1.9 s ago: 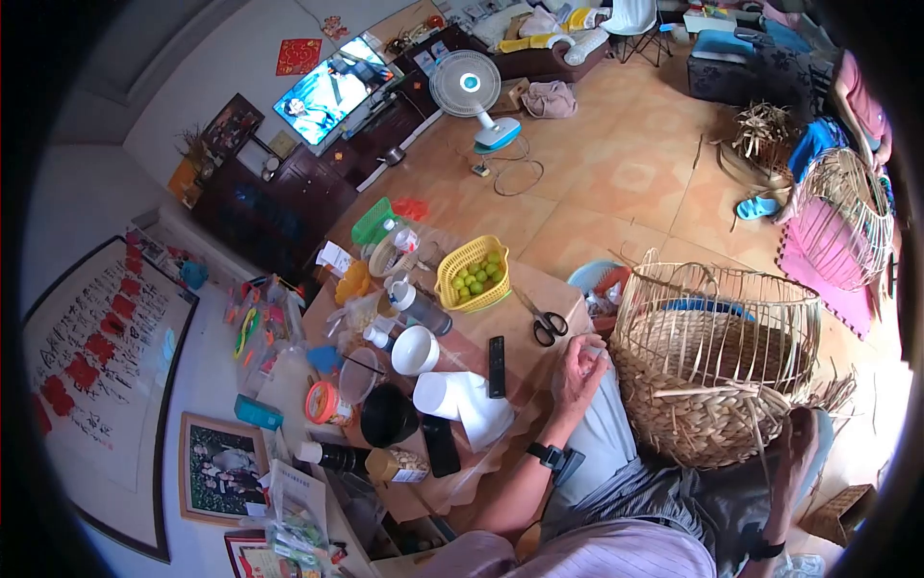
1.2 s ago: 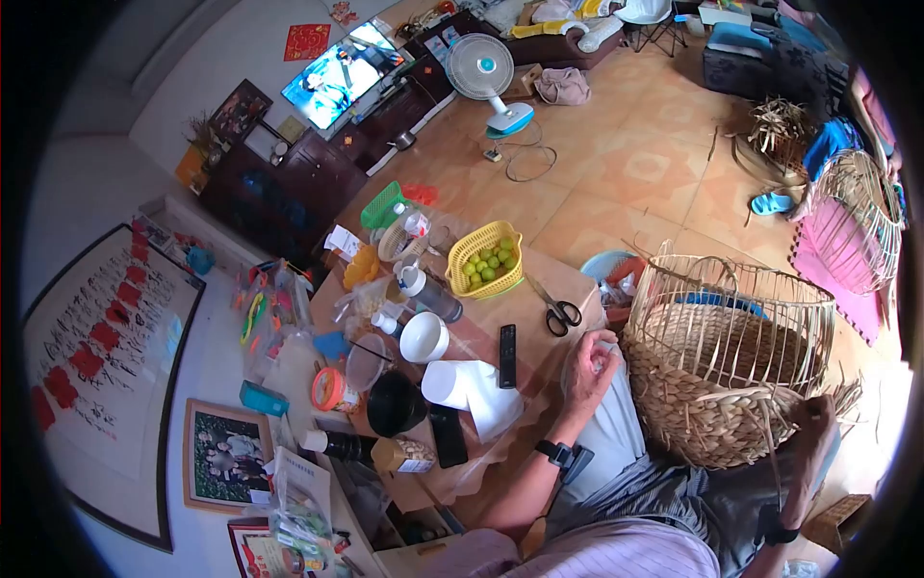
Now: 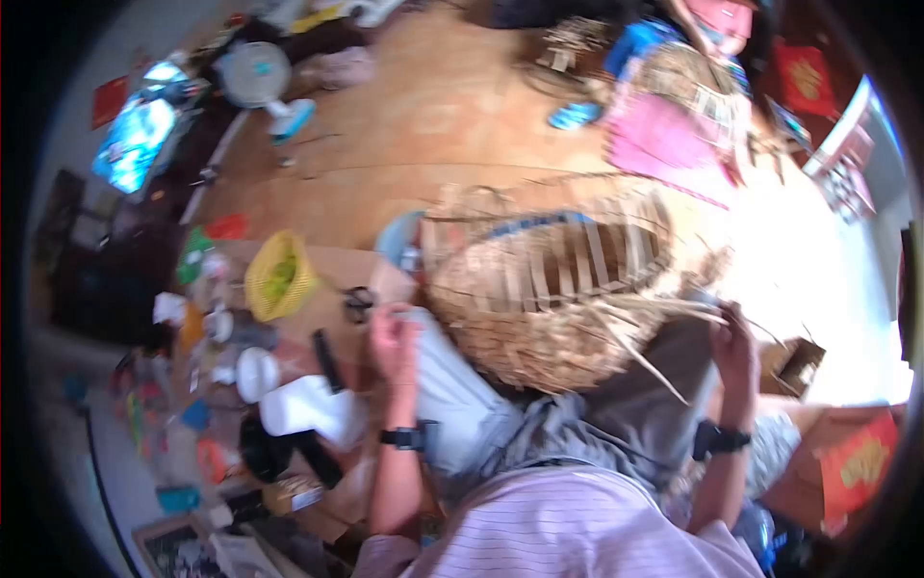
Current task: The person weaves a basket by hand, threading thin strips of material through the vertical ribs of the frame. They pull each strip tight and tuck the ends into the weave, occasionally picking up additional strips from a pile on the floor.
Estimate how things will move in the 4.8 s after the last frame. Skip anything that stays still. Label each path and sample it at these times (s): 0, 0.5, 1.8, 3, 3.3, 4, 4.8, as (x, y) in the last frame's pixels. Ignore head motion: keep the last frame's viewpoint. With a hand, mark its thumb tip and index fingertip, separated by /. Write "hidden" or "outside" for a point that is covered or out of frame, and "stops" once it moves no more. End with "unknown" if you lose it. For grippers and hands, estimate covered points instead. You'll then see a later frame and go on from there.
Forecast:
left hand: (412, 318)/(402, 308) (409, 321)/(403, 305) (530, 289)/(519, 292) (515, 300)/(523, 285) (542, 304)/(558, 289) (527, 320)/(556, 296) (555, 318)/(557, 300)
right hand: (740, 310)/(727, 305) (720, 303)/(710, 312) (648, 249)/(652, 256) (606, 320)/(617, 291) (617, 315)/(618, 304) (561, 341)/(549, 318) (578, 291)/(578, 294)

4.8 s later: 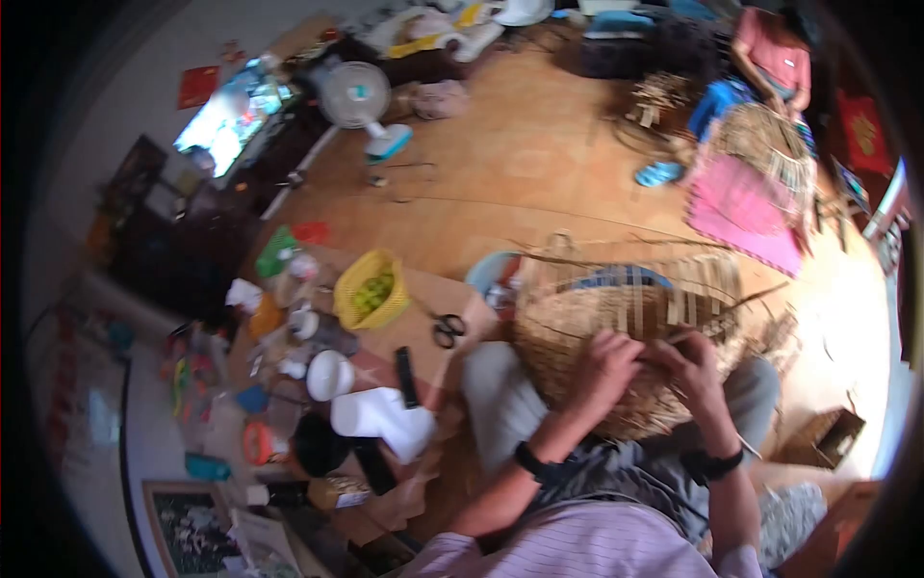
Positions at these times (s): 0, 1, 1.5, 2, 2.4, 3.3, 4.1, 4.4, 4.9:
left hand: (634, 367)/(638, 351) (639, 347)/(636, 346) (640, 346)/(639, 342) (644, 356)/(644, 329) (630, 369)/(637, 341) (627, 377)/(639, 346) (494, 350)/(489, 324) (501, 345)/(495, 320) (512, 344)/(506, 318)
right hand: (656, 345)/(655, 348) (654, 311)/(651, 285) (666, 339)/(668, 309) (671, 358)/(677, 339) (675, 342)/(684, 321) (682, 368)/(681, 370) (807, 386)/(799, 391) (753, 452)/(747, 456) (706, 472)/(711, 467)

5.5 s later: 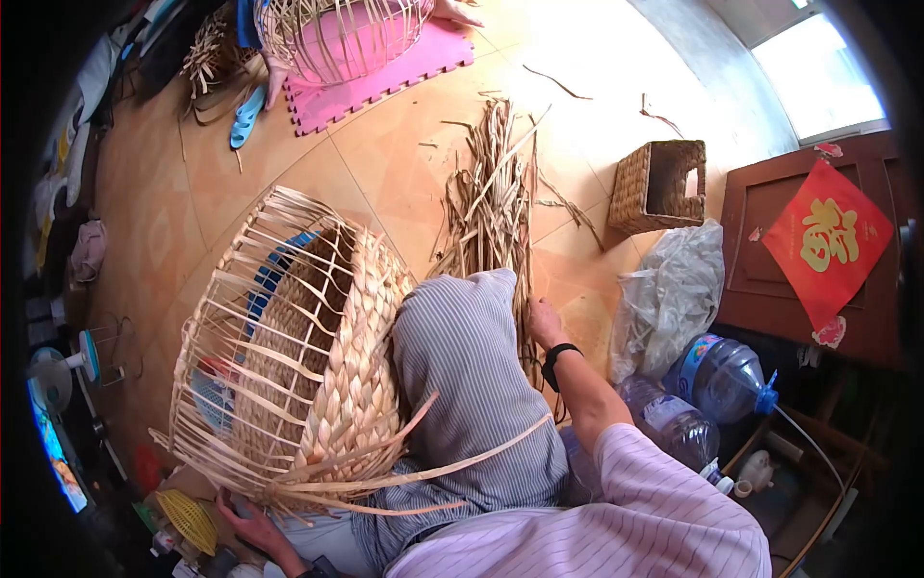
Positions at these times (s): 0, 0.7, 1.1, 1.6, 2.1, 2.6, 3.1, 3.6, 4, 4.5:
partly woven straw basket: (289, 347) (289, 347) (289, 347) (290, 371) (299, 357) (302, 355) (295, 358) (290, 360) (295, 356) (299, 359)
thin dried straw strip: (531, 296) (567, 288) (572, 278) (379, 438) (260, 488) (261, 478) (300, 485) (307, 472) (321, 478) (314, 473)
left hand: (241, 497)/(220, 488) (244, 511)/(222, 498) (248, 508)/(225, 500) (262, 530)/(245, 527) (267, 501)/(233, 495) (264, 487)/(233, 477) (271, 495)/(259, 490) (268, 495)/(248, 480) (276, 490)/(253, 472) (272, 487)/(261, 468)
right hand: (531, 313)/(531, 304) (544, 305)/(554, 300) (564, 289)/(567, 289) (401, 457)/(393, 440) (268, 489)/(262, 486) (268, 485)/(260, 471) (290, 499)/(279, 487) (292, 480)/(285, 476) (333, 485)/(321, 474) (340, 507)/(336, 497)

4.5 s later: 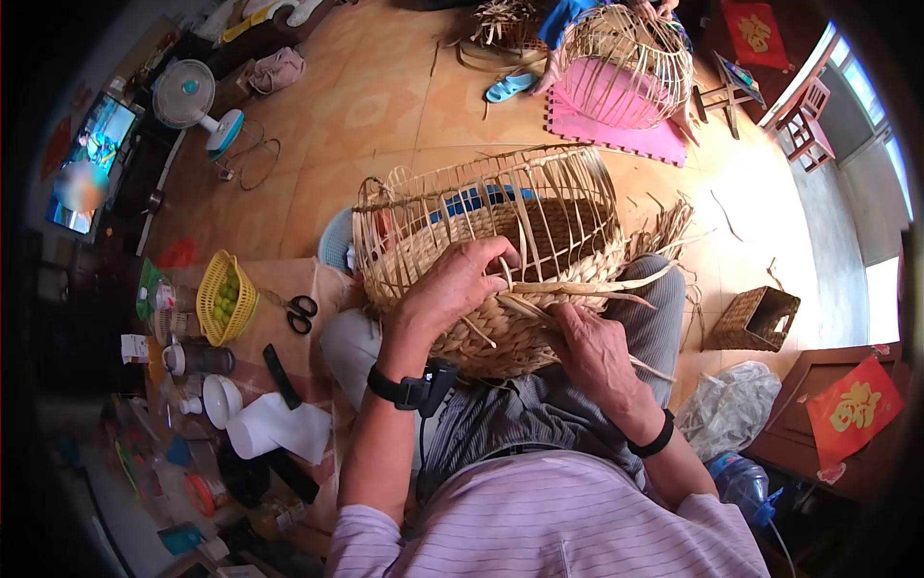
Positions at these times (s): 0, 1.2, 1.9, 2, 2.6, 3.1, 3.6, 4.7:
thin dried straw strip: (572, 289) (565, 229) (501, 157) (482, 150) (450, 176) (473, 146) (536, 157) (459, 213)
left hand: (503, 285)/(509, 265) (523, 280)/(509, 267) (517, 273)/(511, 244) (516, 270)/(511, 234) (515, 261)/(505, 265) (511, 269)/(515, 269) (512, 258)/(507, 255) (517, 264)/(510, 259)
right hand: (543, 339)/(557, 324) (569, 243)/(567, 260) (500, 211)/(507, 213) (496, 211)/(504, 211) (493, 211)/(497, 201) (494, 215)/(495, 204) (508, 214)/(506, 209) (522, 226)/(517, 199)

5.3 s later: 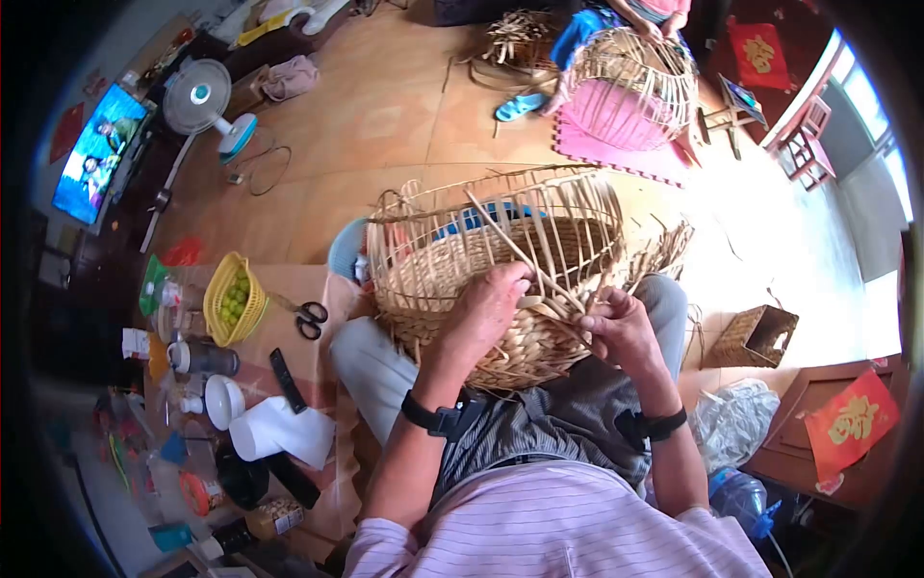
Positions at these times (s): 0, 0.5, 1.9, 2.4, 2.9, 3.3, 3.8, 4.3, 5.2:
partly woven straw basket: (495, 275) (507, 261) (504, 269) (503, 266) (506, 269) (508, 265) (501, 274) (486, 275) (474, 280)
thin dried straw strip: (520, 253) (536, 257) (617, 288) (615, 292) (616, 291) (618, 292) (608, 288) hidden hidden
left hand: (523, 285)/(527, 276) (535, 297)/(527, 275) (531, 296)/(544, 276) (528, 287)/(530, 273) (530, 303)/(539, 286) (549, 307)/(541, 290) (552, 300)/(541, 287) (539, 292)/(540, 279) (541, 305)/(532, 298)
right hand: (584, 318)/(588, 304) (601, 260)/(596, 272) (569, 331)/(583, 303) (576, 334)/(593, 326) (598, 321)/(609, 326) (613, 308)/(596, 335) (642, 353)/(641, 351) (582, 262)/(578, 265) (531, 263)/(530, 234)

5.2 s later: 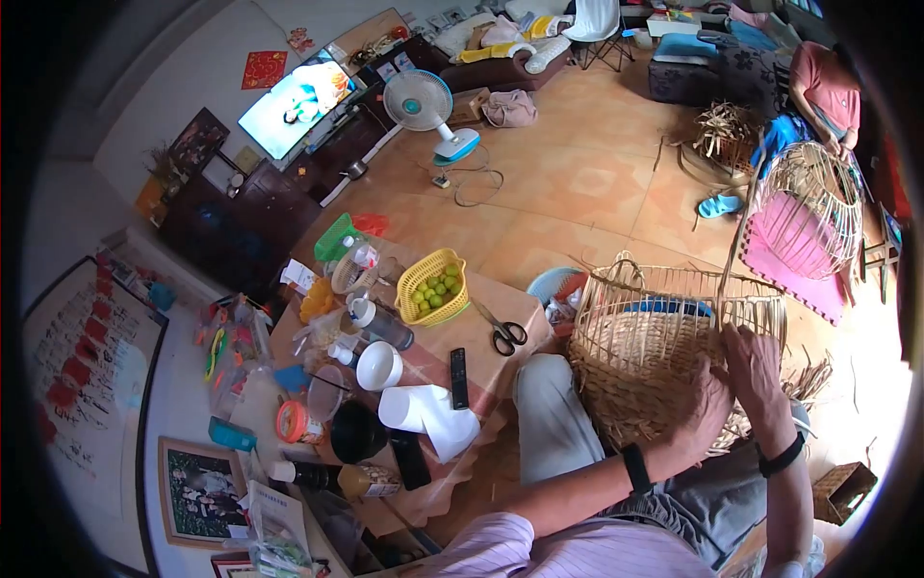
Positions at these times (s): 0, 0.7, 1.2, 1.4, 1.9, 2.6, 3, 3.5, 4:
left hand: (711, 396)/(706, 389) (718, 388)/(717, 374) (719, 391)/(718, 377) (715, 388)/(719, 370) (715, 376)/(718, 366) (678, 369)/(679, 359) (669, 373)/(677, 356) (669, 383)/(680, 372) (668, 380)/(673, 369)
right hand: (720, 359)/(729, 336) (747, 356)/(753, 338) (740, 406)/(742, 411) (772, 364)/(771, 363) (756, 365)/(754, 379) (732, 374)/(728, 388) (749, 382)/(740, 387) (786, 410)/(777, 411) (790, 441)/(775, 435)

